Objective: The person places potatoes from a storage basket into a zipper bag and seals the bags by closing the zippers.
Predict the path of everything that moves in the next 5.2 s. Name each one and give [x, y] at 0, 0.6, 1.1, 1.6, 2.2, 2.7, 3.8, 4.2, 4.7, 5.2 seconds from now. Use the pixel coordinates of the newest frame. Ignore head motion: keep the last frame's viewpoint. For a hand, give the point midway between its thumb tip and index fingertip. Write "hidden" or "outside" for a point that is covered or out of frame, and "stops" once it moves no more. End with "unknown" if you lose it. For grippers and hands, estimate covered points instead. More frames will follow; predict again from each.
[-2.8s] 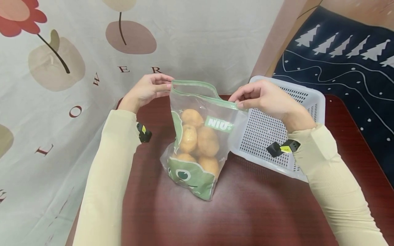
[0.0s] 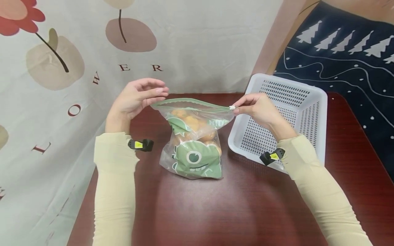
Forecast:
left hand: [157, 88] [205, 93] [222, 105] [223, 107] [214, 108] [211, 109] [181, 103] [173, 102] [165, 102] [154, 102]
right hand: [228, 110] [226, 107] [225, 107] [225, 107] [227, 108] [229, 108] [239, 101] [239, 100] [240, 99] [243, 97]

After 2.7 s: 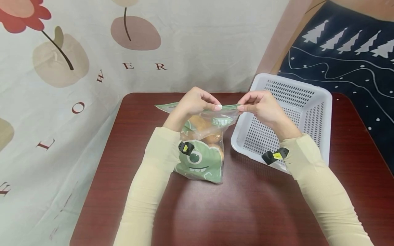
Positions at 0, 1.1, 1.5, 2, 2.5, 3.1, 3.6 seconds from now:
left hand: [214, 108] [185, 102] [177, 101] [169, 101] [158, 101] [150, 99] [152, 101]
right hand: [233, 107] [243, 101] [243, 99] [244, 98] [247, 97] [244, 95] [244, 95]

